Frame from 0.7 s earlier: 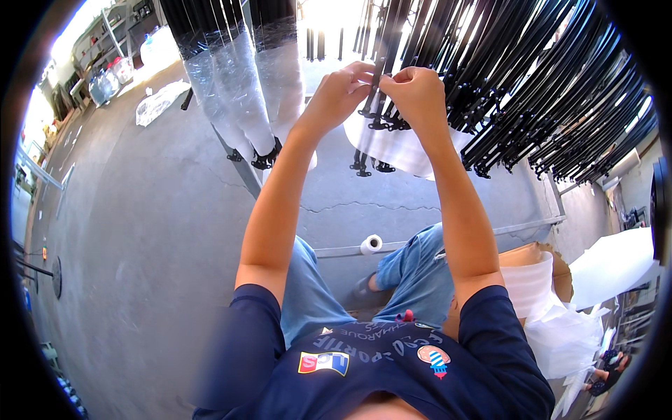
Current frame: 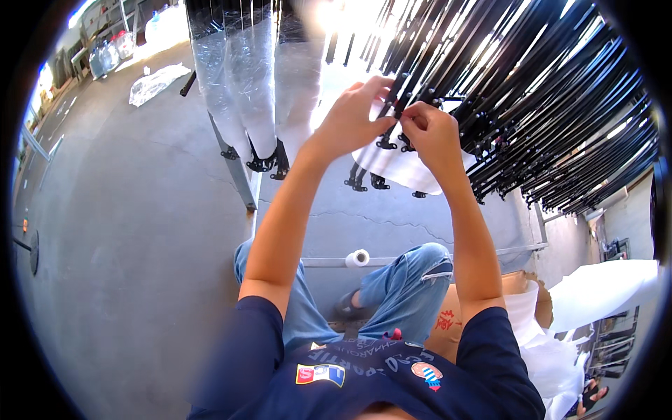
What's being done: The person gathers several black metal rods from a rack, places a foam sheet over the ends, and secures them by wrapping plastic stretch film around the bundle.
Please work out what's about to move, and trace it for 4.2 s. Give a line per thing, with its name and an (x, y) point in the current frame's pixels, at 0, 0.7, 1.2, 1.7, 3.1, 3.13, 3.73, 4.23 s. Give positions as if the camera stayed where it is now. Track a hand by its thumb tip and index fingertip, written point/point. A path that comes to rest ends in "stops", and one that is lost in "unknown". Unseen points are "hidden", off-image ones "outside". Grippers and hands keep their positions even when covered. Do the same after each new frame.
bundle of black metal rods: (401, 101) (416, 101) (413, 101) (416, 97) (421, 98) (422, 97) (416, 95) (411, 104)
white foam sheet: (404, 166) (417, 166) (421, 167) (408, 166) (420, 169) (422, 169) (439, 170) (440, 177)
left hand: (392, 117)/(391, 87) (408, 109)/(403, 101) (390, 109)/(398, 96) (388, 89)/(403, 91) (451, 69)/(446, 63) (451, 68)/(446, 64) (420, 80)/(415, 70) (380, 101)/(393, 92)
right hand: (405, 120)/(403, 118) (425, 112)/(425, 109) (427, 82)/(430, 82) (422, 51)/(454, 53) (425, 111)/(425, 108) (427, 109)/(427, 106) (443, 101)/(436, 103) (425, 113)/(427, 103)

